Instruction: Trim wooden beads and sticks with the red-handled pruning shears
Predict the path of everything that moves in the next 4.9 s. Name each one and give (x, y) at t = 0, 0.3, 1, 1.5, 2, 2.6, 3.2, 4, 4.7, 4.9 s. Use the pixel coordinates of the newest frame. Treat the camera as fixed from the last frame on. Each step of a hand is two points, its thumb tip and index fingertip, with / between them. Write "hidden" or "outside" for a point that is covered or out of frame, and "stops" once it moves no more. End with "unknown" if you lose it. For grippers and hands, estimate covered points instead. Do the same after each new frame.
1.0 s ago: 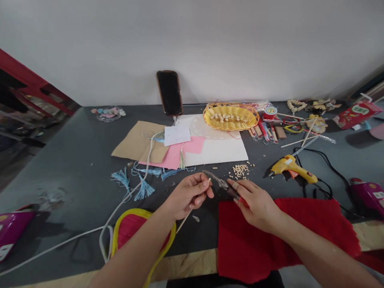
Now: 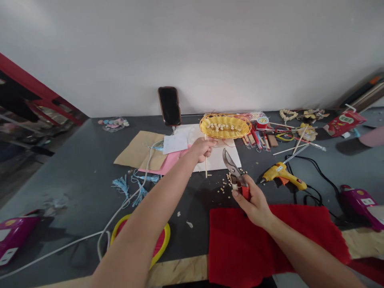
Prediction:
red-handled pruning shears: (236, 175) (237, 172) (239, 170) (242, 168) (245, 168) (234, 183) (223, 195) (223, 198) stops
long wooden stick: (179, 173) (178, 159) (196, 121) (190, 147) (180, 184) (188, 208) (187, 204) stops
small wooden piece: (209, 175) (209, 175) (209, 175) hidden hidden (201, 180) (198, 182) stops
right hand: (236, 188)/(235, 187) (236, 187)/(237, 188) (237, 185)/(239, 186) (238, 184)/(240, 183) (242, 180)/(241, 180) (237, 197)/(235, 194) (239, 204)/(228, 199) (239, 207)/(226, 203) (238, 206)/(225, 196) (238, 206)/(220, 191)

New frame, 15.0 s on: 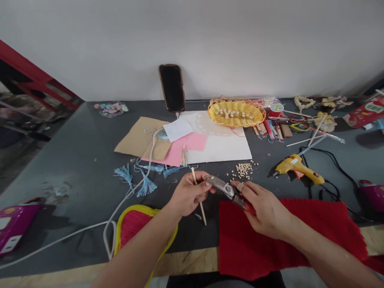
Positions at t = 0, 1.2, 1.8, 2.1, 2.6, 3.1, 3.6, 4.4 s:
red-handled pruning shears: (233, 194) (248, 170) (236, 181) (235, 185) (235, 185) (235, 186) (234, 185) (231, 184)
long wooden stick: (199, 197) (216, 180) stops
small wooden piece: (212, 178) hidden (216, 165) (216, 169) (215, 169) (215, 169) (215, 169) (211, 166)
left hand: (213, 185)/(209, 183) (209, 162)/(203, 150) (219, 170)/(219, 166) (217, 172)/(219, 172) (216, 173)/(218, 173) (217, 174)/(219, 175) (216, 172)/(217, 171) (214, 171)/(213, 169)
right hand: (249, 207)/(231, 185) (252, 184)/(247, 162) (249, 192)/(237, 169) (248, 196)/(236, 171) (248, 195)/(236, 171) (249, 199)/(235, 180) (248, 196)/(236, 172) (247, 193)/(240, 174)

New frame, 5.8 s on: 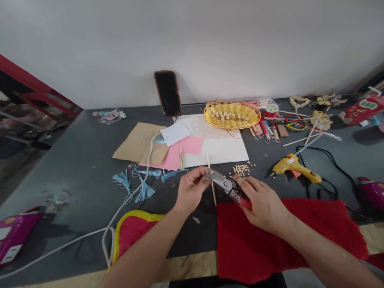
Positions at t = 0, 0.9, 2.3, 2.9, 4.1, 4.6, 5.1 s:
red-handled pruning shears: (231, 189) (231, 187) (231, 188) (231, 188) (231, 188) (230, 191) (236, 180)
right hand: (244, 201)/(232, 179) (244, 198)/(232, 174) (245, 201)/(231, 176) (244, 200)/(231, 173) (246, 202)/(230, 177) (245, 202)/(231, 183) (246, 191)/(236, 173)

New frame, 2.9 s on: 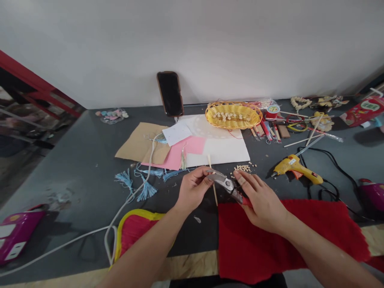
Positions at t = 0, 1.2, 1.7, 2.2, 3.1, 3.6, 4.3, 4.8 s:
red-handled pruning shears: (233, 188) (233, 188) (232, 191) (237, 181) (250, 168) (249, 167) (245, 171) (244, 172)
left hand: (216, 176)/(217, 177) (214, 176)/(216, 179) (212, 174)/(214, 177) (215, 174)/(214, 175) (219, 180)/(220, 180) (216, 119)/(225, 114) (214, 112)/(222, 112) (218, 111)/(222, 113)
right hand: (246, 200)/(233, 173) (248, 202)/(232, 178) (246, 202)/(233, 183) (248, 192)/(237, 173) (250, 181)/(247, 163) (249, 182)/(247, 163) (247, 187)/(244, 164) (246, 185)/(243, 164)

